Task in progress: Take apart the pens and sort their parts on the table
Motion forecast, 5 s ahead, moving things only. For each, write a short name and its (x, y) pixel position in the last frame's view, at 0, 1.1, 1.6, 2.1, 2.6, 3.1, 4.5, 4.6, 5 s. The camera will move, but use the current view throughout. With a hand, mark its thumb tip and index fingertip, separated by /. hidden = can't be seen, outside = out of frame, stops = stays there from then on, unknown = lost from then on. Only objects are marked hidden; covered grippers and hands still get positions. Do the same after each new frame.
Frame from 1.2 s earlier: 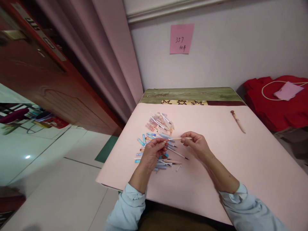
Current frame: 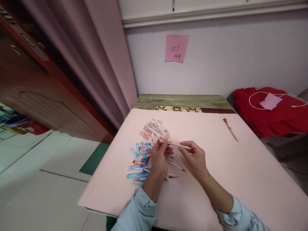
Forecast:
beige pen barrel: (181, 146) (175, 148) (175, 146) (176, 148) (177, 149) (176, 152) (183, 145) (181, 144) (179, 147)
beige pen cap with brown top: (165, 142) (160, 141) (162, 137) (163, 140) (165, 140) (166, 139) (180, 134) (176, 135) (171, 141)
left hand: (168, 140)/(166, 142) (166, 139)/(165, 142) (171, 143)/(167, 142) (168, 142)/(168, 143) (169, 142)/(171, 144) (171, 143)/(172, 145) (146, 155)/(145, 156) (149, 159)/(148, 158) (150, 156)/(151, 156)
right hand: (179, 147)/(181, 146) (177, 150)/(178, 149) (178, 149)/(178, 152) (181, 147)/(179, 157) (179, 148)/(177, 157) (178, 148)/(176, 162) (184, 145)/(180, 146) (183, 146)/(179, 145) (179, 148)/(177, 147)

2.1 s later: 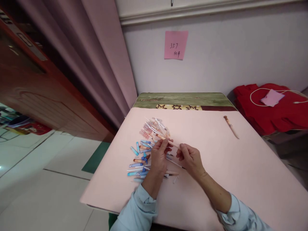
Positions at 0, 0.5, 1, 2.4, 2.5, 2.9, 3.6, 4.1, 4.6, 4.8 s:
beige pen barrel: (175, 146) (176, 147) (175, 150) (183, 143) (181, 142) (178, 145) (175, 149) stops
beige pen cap with brown top: (163, 138) (165, 138) (165, 137) (179, 132) (175, 133) (171, 139) (166, 145) stops
left hand: (167, 140)/(168, 141) (169, 140)/(170, 142) (171, 141)/(172, 144) (146, 154)/(145, 154) (149, 157)/(148, 156) (150, 154)/(151, 155) (158, 145)/(156, 140) stops
right hand: (181, 145)/(178, 155) (179, 146)/(177, 155) (177, 146)/(176, 160) (184, 143)/(180, 144) (183, 144)/(179, 143) (179, 146)/(177, 145) (177, 150)/(174, 149) stops

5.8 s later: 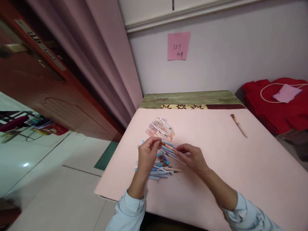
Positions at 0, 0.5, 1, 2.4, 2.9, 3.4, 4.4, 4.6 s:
beige pen barrel: (177, 151) (175, 153) (173, 153) (242, 121) (238, 120) (240, 123) (243, 123) (246, 127)
beige pen cap with brown top: (167, 146) (166, 148) (165, 147) (235, 113) (231, 112) (234, 114) (236, 114) (238, 117)
right hand: (176, 151)/(177, 152) (175, 153)/(175, 154) (174, 154)/(174, 153) (244, 123)/(245, 125) (241, 122)/(243, 124) (242, 121)/(244, 125) (244, 122)/(245, 126) (248, 119)/(251, 118)

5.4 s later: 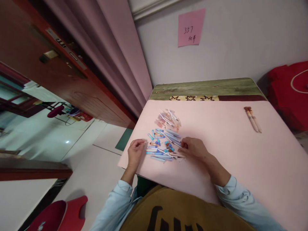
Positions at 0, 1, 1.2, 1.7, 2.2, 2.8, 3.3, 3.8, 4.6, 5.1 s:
white pen refill: hidden (180, 149) (185, 147) (189, 133) (188, 135) (177, 146) (178, 144) (177, 142) (191, 131) (192, 131)
left hand: (144, 143)/(143, 142) (149, 143)/(150, 143) (165, 152)/(166, 150) (179, 154)/(179, 158) (173, 145)/(175, 146) (163, 138)/(166, 138) (162, 135)/(165, 135) (169, 142)/(169, 141) (170, 129)/(172, 129) (172, 133)/(171, 133)
right hand: (181, 149)/(184, 148) (185, 151)/(185, 152) (184, 143)/(185, 146) (189, 133)/(187, 132) (187, 134)/(187, 138) (179, 146)/(179, 147) (179, 145)/(179, 147) (178, 144)/(176, 143) (191, 130)/(190, 131) (194, 129)/(191, 130)

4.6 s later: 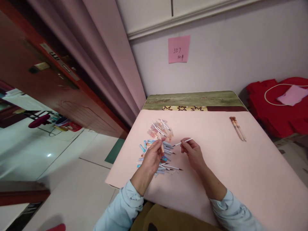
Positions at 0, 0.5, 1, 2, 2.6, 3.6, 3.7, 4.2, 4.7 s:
beige pen barrel: (161, 144) (164, 145) (165, 145) (168, 147) (170, 153) (180, 144) (179, 144) (180, 145) (181, 146)
left hand: (162, 141)/(164, 140) (164, 144)/(163, 145) (167, 146)/(165, 145) (173, 150)/(169, 149) (167, 147)/(167, 147) (145, 157)/(146, 156) (146, 157)/(148, 156) (146, 157)/(150, 157) (150, 155)/(150, 153)
right hand: (183, 141)/(182, 142) (185, 140)/(183, 140) (187, 139)/(185, 140) (174, 152)/(172, 148) (171, 157)/(171, 155) (183, 145)/(183, 145) (183, 145)/(183, 145) (186, 147)/(184, 147) (183, 147)/(183, 145)

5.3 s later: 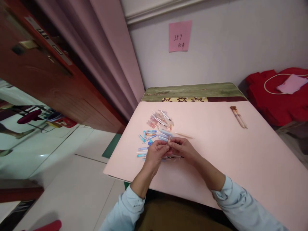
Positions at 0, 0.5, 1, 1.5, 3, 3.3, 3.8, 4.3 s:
beige pen cap with brown top: (169, 140) (175, 137) (177, 133) (177, 132) (174, 135) (170, 137) stops
left hand: (171, 146)/(166, 144) (157, 149)/(159, 149) (158, 147)/(161, 147) (159, 146)/(161, 146) (160, 130)/(158, 131) (157, 128)/(156, 126) (160, 131)/(158, 133) (164, 134)/(163, 133)
right hand: (169, 143)/(168, 145) (174, 137)/(175, 141) (177, 134)/(176, 135) (177, 134)/(176, 135) (176, 136)/(173, 135) (173, 140)/(170, 140) stops

